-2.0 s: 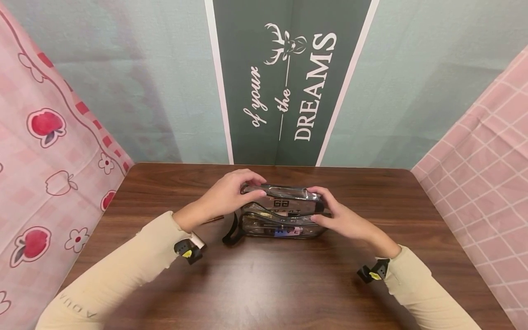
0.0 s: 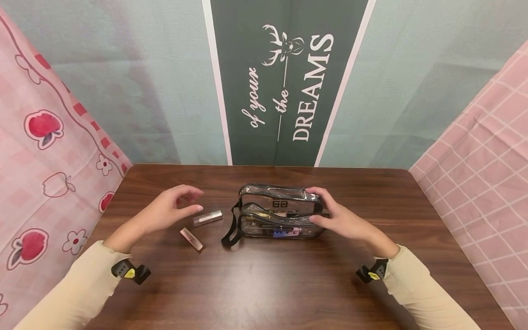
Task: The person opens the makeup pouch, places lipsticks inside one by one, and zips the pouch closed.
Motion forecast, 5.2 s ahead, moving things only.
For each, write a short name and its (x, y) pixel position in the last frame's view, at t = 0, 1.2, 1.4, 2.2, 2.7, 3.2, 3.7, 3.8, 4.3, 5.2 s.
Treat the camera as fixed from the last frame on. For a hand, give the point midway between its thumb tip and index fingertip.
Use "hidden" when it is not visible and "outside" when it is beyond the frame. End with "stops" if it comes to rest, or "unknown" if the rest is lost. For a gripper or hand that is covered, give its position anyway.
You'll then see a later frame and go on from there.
silver lipstick tube: (208, 218) (208, 218) (208, 218) (208, 217) (208, 217) (208, 217) (209, 217) (209, 217) (210, 215) (208, 186)
left hand: (205, 203) (205, 218) (206, 220) (207, 223) (208, 224) (208, 225) (208, 223) (208, 222) (208, 221) (202, 195)

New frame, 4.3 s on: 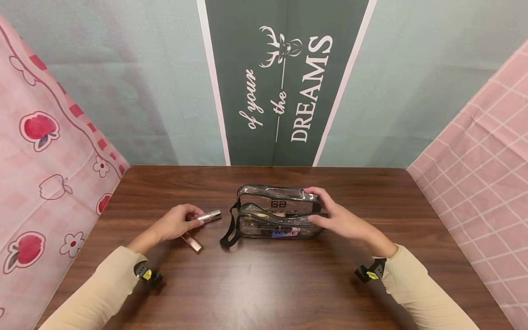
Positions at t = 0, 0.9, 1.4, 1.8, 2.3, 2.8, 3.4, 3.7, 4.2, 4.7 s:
silver lipstick tube: (208, 217) (204, 191) (197, 184) (198, 184) (222, 186) (253, 187) (278, 189) (280, 190) (284, 191) hidden
left hand: (206, 222) (200, 197) (193, 189) (194, 188) (219, 190) (250, 191) (278, 192) (281, 192) (285, 194) (286, 192)

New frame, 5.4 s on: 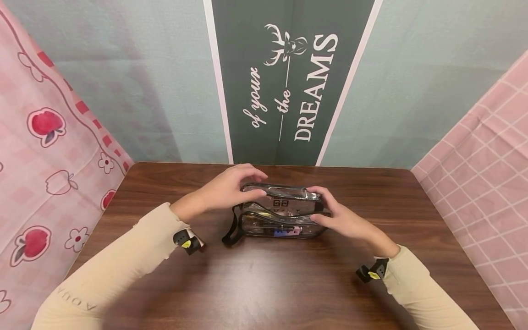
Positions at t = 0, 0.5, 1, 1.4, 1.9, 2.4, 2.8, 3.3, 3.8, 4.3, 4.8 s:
rose-gold lipstick tube: (193, 238) (193, 238) (193, 238) (193, 238) (193, 238) (193, 237) (193, 237) (195, 236) (196, 233) (197, 228) (196, 224)
left hand: (270, 187) (233, 191) (211, 202) (201, 219) (194, 232) (194, 236) (195, 235) (195, 238) (196, 235) (195, 231) (196, 228)

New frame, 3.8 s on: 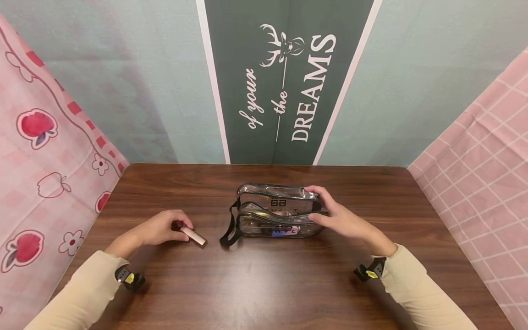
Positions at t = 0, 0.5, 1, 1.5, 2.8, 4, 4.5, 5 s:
rose-gold lipstick tube: (193, 236) (194, 230) (193, 226) (192, 219) (186, 195) (221, 190) (245, 189) (262, 194)
left hand: (193, 237) (192, 233) (193, 230) (190, 223) (184, 200) (219, 193) (243, 193) (261, 197)

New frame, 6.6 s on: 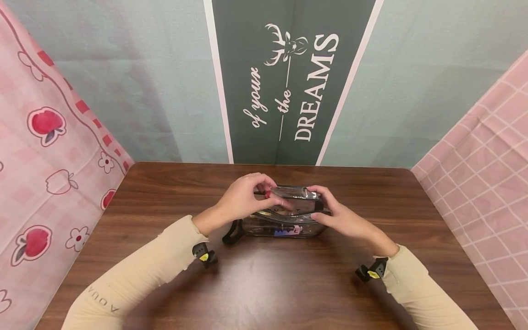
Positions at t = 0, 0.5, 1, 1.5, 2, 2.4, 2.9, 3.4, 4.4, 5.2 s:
left hand: (282, 197) (281, 196) (281, 196) (273, 192) (265, 193) (265, 196) (265, 198) (267, 200) stops
right hand: (316, 203) (316, 202) (316, 203) (316, 203) (316, 203) (316, 203) (316, 203) (315, 202) (335, 198) (330, 222)

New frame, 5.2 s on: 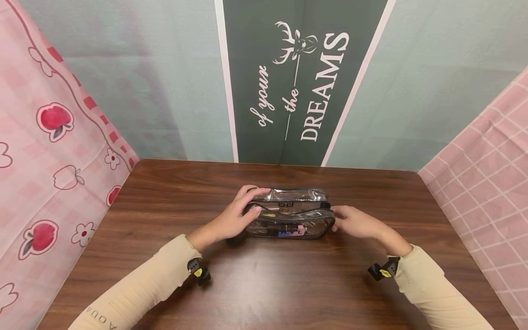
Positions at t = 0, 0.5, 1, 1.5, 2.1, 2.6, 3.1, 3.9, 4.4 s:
right hand: (336, 222) (334, 220) (334, 221) (340, 220) (342, 217) (343, 216) (343, 216) (344, 214) (346, 211)

